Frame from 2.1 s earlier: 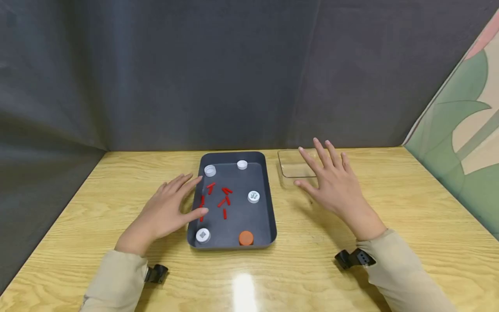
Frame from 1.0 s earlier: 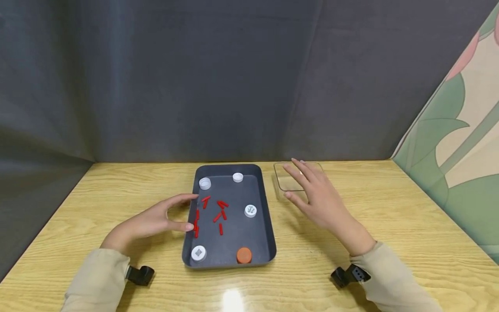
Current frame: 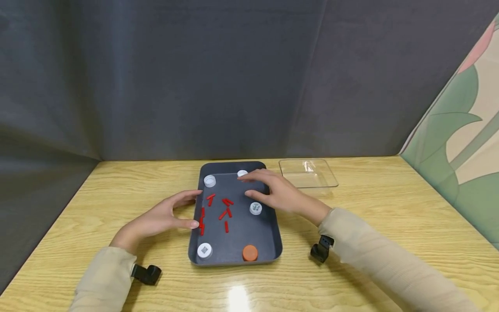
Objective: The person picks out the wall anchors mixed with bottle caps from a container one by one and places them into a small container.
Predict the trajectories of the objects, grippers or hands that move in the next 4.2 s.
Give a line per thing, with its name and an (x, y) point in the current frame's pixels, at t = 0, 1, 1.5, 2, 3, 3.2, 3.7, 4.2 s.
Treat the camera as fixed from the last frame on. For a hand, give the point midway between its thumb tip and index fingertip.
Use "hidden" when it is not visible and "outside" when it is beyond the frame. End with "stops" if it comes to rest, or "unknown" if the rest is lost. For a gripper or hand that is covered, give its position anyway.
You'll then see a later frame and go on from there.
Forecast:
red wall anchor: (229, 201) (229, 201) (229, 201) (229, 198) (248, 187) (256, 184) (271, 179) (287, 174)
right hand: (247, 188) (234, 200) (233, 203) (234, 200) (253, 190) (260, 188) (276, 181) (291, 175)

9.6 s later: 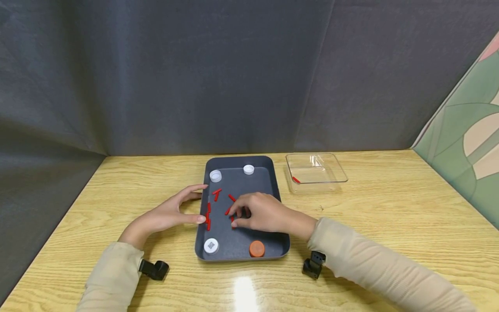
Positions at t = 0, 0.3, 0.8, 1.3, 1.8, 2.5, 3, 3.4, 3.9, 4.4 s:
red wall anchor: (232, 221) (233, 222) (232, 221) (233, 220) (239, 214) (255, 206) (269, 199) (281, 190) (295, 180) (304, 173)
right hand: (236, 222) (236, 224) (236, 224) (236, 223) (244, 216) (260, 208) (272, 202) (286, 193) (300, 183) (310, 176)

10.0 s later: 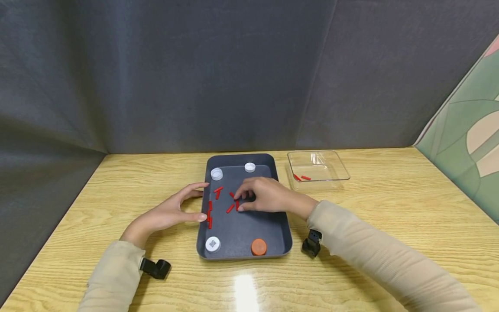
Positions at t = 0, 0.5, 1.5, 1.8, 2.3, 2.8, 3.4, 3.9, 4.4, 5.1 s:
red wall anchor: (237, 205) (238, 205) (237, 202) (237, 200) (239, 198) (243, 196) (255, 189) (266, 185) (278, 180) (299, 173)
right hand: (243, 206) (242, 207) (242, 205) (241, 203) (244, 200) (249, 199) (260, 193) (271, 189) (284, 182) (304, 175)

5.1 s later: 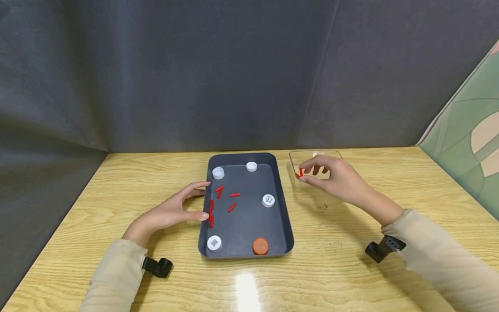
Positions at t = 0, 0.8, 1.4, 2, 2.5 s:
red wall anchor: (301, 172) (317, 169) (319, 167) (317, 168) (309, 176)
right hand: (305, 174) (322, 171) stops

